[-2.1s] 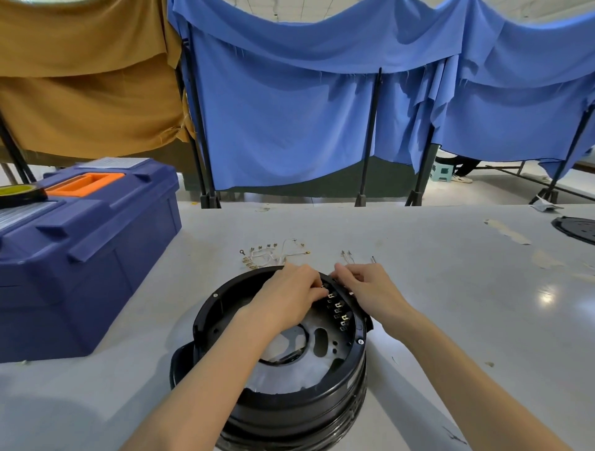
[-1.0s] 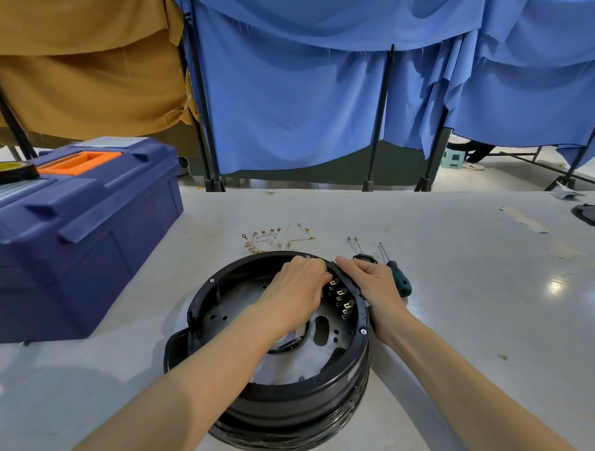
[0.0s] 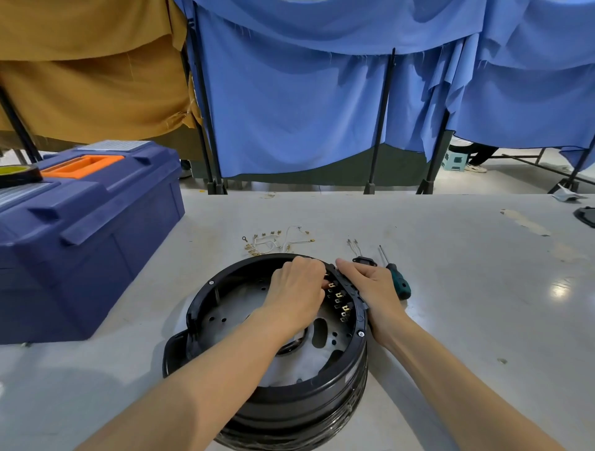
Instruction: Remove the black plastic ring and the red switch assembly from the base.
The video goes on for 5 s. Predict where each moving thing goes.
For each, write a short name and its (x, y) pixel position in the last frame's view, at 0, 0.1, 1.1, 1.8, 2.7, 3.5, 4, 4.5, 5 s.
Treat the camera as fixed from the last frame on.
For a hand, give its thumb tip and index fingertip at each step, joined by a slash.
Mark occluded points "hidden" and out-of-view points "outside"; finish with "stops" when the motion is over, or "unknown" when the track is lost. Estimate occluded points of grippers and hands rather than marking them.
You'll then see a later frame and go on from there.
round black cooker base with metal disk: (277, 344) (278, 344) (277, 344) (278, 342) (279, 340) (269, 343) (265, 347) stops
red and black rocker switch: hidden hidden hidden hidden (384, 249) (361, 286) stops
left hand: (310, 276)/(313, 283) (309, 279)/(313, 284) (315, 277)/(315, 290) (326, 264)/(312, 249) (324, 274)/(330, 252) (312, 284)/(327, 257) (324, 298)/(321, 289) (327, 286)/(321, 294) (326, 288)/(319, 296)
right hand: (335, 257)/(336, 284) (335, 257)/(335, 283) (336, 257)/(336, 284) (337, 253)/(342, 285) (383, 248)/(382, 248) (365, 279)/(367, 271) (341, 279)/(330, 287) (343, 283)/(334, 286) (342, 282)/(328, 285)

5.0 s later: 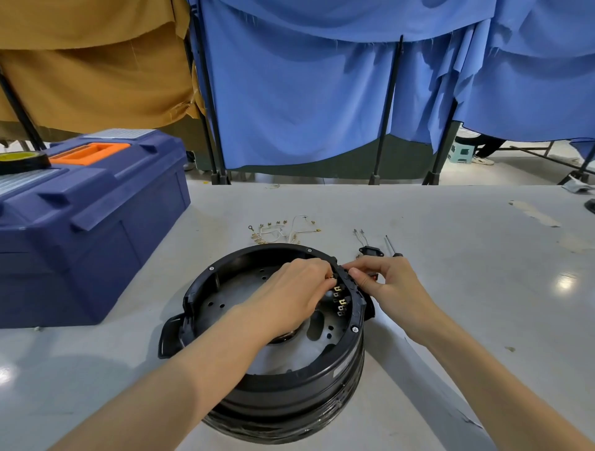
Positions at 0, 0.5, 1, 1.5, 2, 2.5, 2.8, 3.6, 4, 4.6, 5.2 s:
red and black rocker switch: hidden hidden hidden hidden hidden hidden hidden (397, 262) (381, 254) (363, 267) hidden
left hand: (334, 275)/(327, 284) (334, 275)/(328, 285) (326, 282)/(324, 283) (316, 279)/(320, 279) (317, 281)/(321, 288) (329, 281)/(331, 281) (325, 283)/(326, 289) (330, 277)/(335, 281) (328, 278)/(329, 284) (328, 278)/(330, 285) (336, 297)/(340, 290)
right hand: (349, 270)/(335, 273) (348, 269)/(335, 272) (350, 271)/(338, 271) (352, 274)/(338, 271) (351, 274)/(338, 273) (354, 274)/(343, 269) (352, 277)/(341, 272) (402, 255)/(401, 253) (385, 258)/(377, 250) (388, 262)/(371, 250) (341, 270)/(338, 270)

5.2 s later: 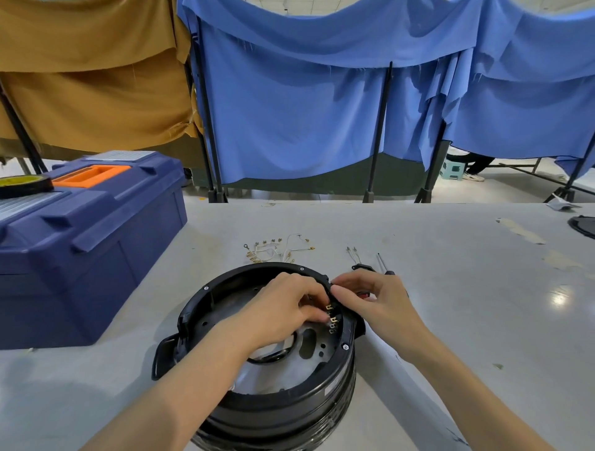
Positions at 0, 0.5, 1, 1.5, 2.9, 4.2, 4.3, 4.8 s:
round black cooker base with metal disk: (266, 353) (261, 348) (255, 342) stops
left hand: (328, 316)/(333, 308) (325, 309)/(322, 312) (318, 305)/(319, 307) (316, 301)/(320, 303) (310, 296)/(314, 297) (311, 292)/(312, 293) (311, 294)/(314, 295) (310, 293)/(316, 290)
right hand: (333, 289)/(330, 289) (332, 285)/(324, 291) (338, 294)/(329, 293) (336, 300)/(326, 288) (329, 305)/(323, 287) stops

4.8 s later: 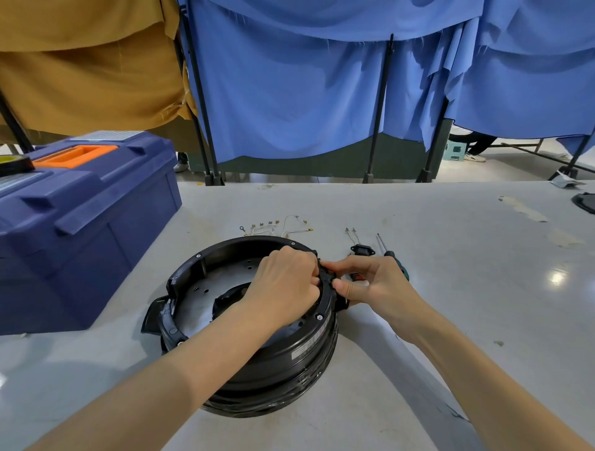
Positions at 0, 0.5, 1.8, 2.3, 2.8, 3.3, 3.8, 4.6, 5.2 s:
red and black rocker switch: hidden hidden (340, 279) (382, 254) (348, 260) stops
left hand: (308, 273)/(314, 271) (312, 275)/(314, 279) (310, 274)/(313, 283) (317, 274)/(312, 283) (315, 276)/(310, 283) (312, 279)/(317, 282) (315, 310)/(318, 297) (315, 291)/(319, 296) (308, 285)/(310, 293)
right hand: (329, 284)/(322, 266) (330, 283)/(322, 266) (343, 285)/(339, 278) (382, 263)/(381, 253) (365, 260)/(349, 256) (359, 260)/(351, 254) (338, 307)/(334, 294) (328, 298)/(326, 285) (330, 298)/(329, 284)

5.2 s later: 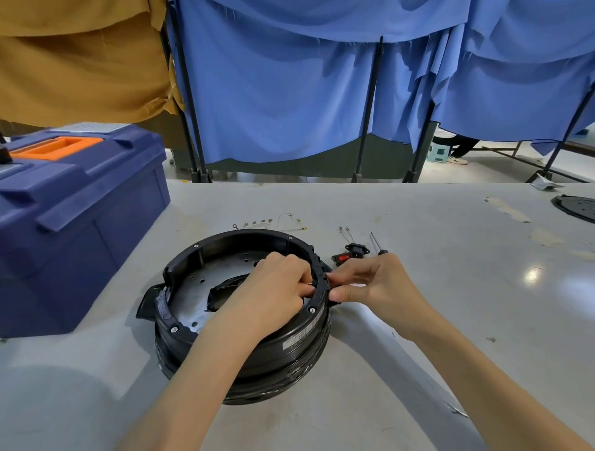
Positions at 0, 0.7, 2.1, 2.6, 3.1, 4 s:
red and black rocker switch: hidden hidden (334, 281) (385, 243) (347, 239) (341, 251)
left hand: (306, 284)/(308, 292) (305, 284)/(312, 289) (308, 285)/(315, 298) (310, 289)/(320, 303) stops
right hand: (328, 297)/(327, 283) (329, 297)/(333, 291) (329, 295)/(333, 287) (381, 251)/(388, 248) (353, 241)/(347, 237) (368, 241)/(336, 234)

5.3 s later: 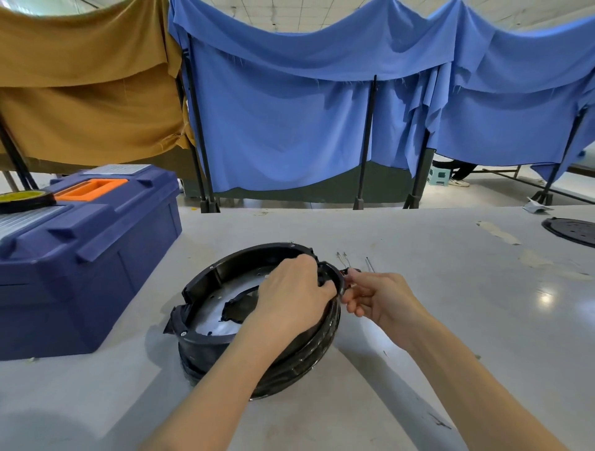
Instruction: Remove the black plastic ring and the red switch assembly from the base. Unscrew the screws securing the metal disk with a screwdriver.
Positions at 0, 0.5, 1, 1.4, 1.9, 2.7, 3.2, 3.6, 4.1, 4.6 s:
round black cooker base with metal disk: (258, 318) (279, 274) (304, 253) (317, 298) (311, 337) (300, 354) (297, 357) (293, 355) (294, 358) (290, 367)
teal-handled screwdriver: (370, 265) (370, 265) (370, 265) (370, 265) (370, 265) (370, 265) (370, 265) (366, 271) (336, 228) (334, 247)
left hand: (331, 274)/(311, 287) (284, 178)/(279, 207) (230, 196)/(244, 209) (249, 203)/(258, 235) (255, 285)/(247, 293) (252, 293)/(246, 257) (246, 291)/(254, 259) (302, 305)/(307, 290) (299, 307)/(303, 307) (312, 303)/(305, 298)
right hand: (347, 278)/(340, 288) (321, 293)/(326, 277) (362, 268)/(354, 278) (375, 270)/(371, 282) (368, 292)/(383, 305) (343, 275)/(365, 300) (380, 277)/(390, 278) (384, 286)/(390, 283) (366, 202)/(362, 208) (361, 206)/(357, 225)

